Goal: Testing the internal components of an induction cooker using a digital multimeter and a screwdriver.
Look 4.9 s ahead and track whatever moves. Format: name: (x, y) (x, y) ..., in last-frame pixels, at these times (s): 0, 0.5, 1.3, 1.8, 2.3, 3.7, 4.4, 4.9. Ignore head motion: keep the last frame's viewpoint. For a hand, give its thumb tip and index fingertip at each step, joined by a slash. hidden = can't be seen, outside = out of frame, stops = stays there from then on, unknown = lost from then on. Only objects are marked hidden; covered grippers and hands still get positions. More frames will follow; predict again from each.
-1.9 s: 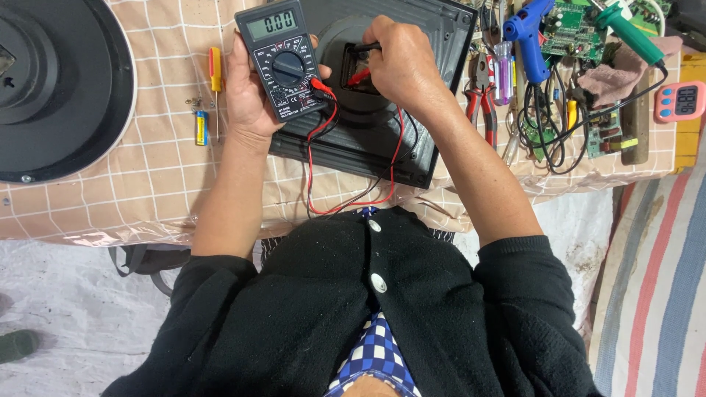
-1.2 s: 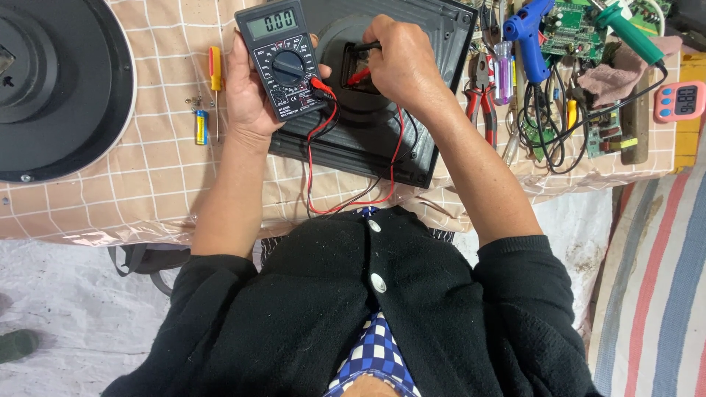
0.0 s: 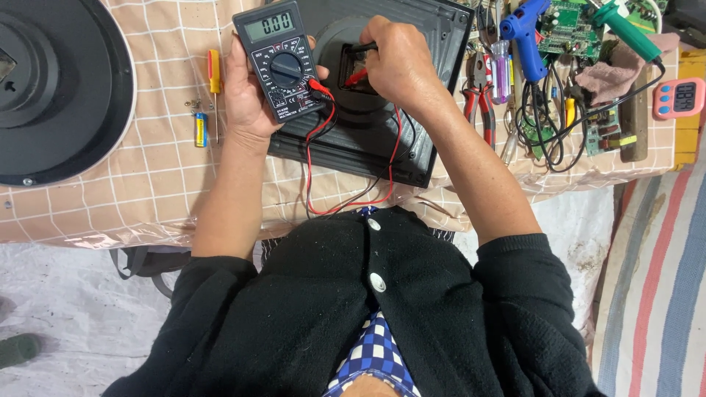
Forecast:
red and black test probes: (363, 61) (399, 52) (380, 76) (368, 67) (366, 59) stops
right hand: (381, 55)/(369, 45) (407, 53)/(401, 36) (388, 84)/(383, 67) (381, 67)/(367, 51) (380, 53)/(366, 45) stops

